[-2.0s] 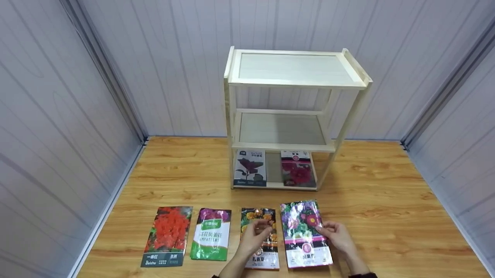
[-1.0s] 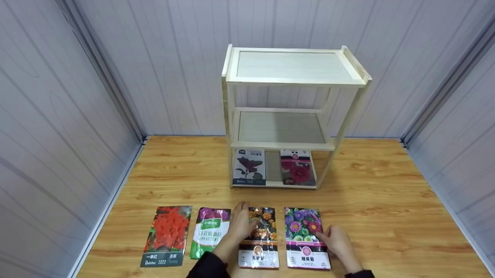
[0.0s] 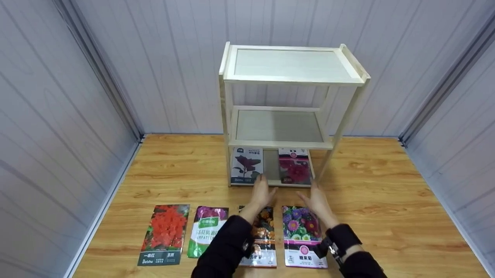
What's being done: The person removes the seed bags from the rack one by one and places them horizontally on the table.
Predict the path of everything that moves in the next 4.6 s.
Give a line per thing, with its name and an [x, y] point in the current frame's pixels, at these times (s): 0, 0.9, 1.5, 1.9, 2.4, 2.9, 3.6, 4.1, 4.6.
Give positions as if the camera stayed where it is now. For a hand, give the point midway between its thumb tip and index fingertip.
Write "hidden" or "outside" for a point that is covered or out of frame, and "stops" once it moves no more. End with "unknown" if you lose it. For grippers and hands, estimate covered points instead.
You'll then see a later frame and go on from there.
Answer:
seed bag with pink hollyhock: [295, 164] [294, 164] [294, 165] [292, 166] [287, 170] [286, 175] [286, 181] [285, 196] [287, 205]
left hand: [269, 179] [280, 168] [282, 171] [282, 174] [274, 174] [269, 180] [268, 188] [265, 203] [264, 207]
right hand: [303, 183] [299, 167] [301, 165] [302, 166] [300, 169] [297, 176] [298, 183] [297, 199] [300, 212]

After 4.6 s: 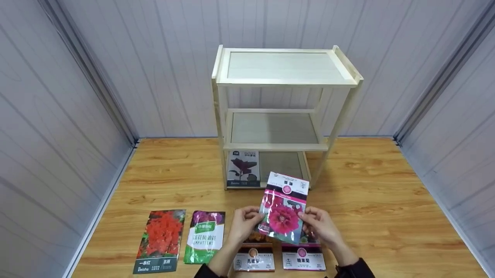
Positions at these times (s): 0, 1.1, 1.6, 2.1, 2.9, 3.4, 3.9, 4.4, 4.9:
seed bag with pink hollyhock: [283, 208] [288, 207] [292, 214] [293, 207] [293, 201] [285, 209] [284, 213] [286, 217] [286, 224]
left hand: [261, 211] [261, 193] [265, 197] [259, 194] [267, 207] [255, 194] [259, 187] [262, 191] [264, 198]
right hand: [297, 214] [305, 203] [307, 196] [309, 194] [314, 197] [299, 225] [290, 236] [301, 213] [300, 211]

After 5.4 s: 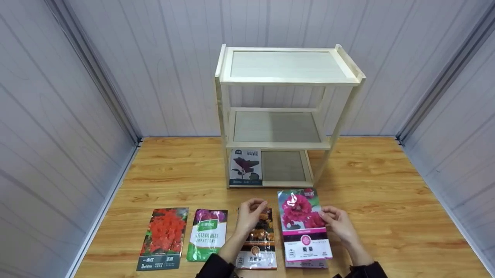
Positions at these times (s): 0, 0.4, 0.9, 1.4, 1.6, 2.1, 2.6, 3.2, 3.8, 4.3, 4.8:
seed bag with pink hollyhock: [304, 224] [329, 225] [345, 228] [352, 234] stops
left hand: [263, 201] [248, 199] [233, 188] [230, 182] [230, 183] [235, 184] [241, 178] [243, 168] stops
right hand: [317, 211] [341, 213] [356, 219] [366, 222] [367, 224] [361, 220] [327, 203] [289, 183] [272, 171] [265, 168] [263, 170]

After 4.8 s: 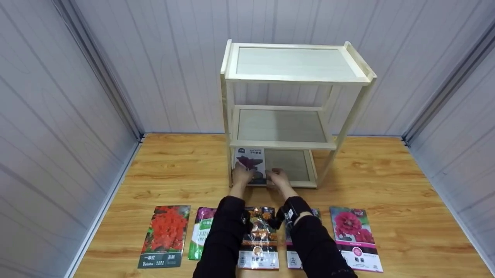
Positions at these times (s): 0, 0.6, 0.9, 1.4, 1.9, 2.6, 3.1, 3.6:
white seed bag with purple leaves: [250, 164] [256, 166] [260, 172] [266, 175] [274, 177] [280, 196] [287, 215] hidden
left hand: [245, 163] [246, 167] [244, 169] [247, 175] [255, 180] [261, 203] [268, 223] unknown
right hand: [267, 168] [269, 172] [271, 174] [279, 176] [287, 180] [295, 198] [303, 218] unknown

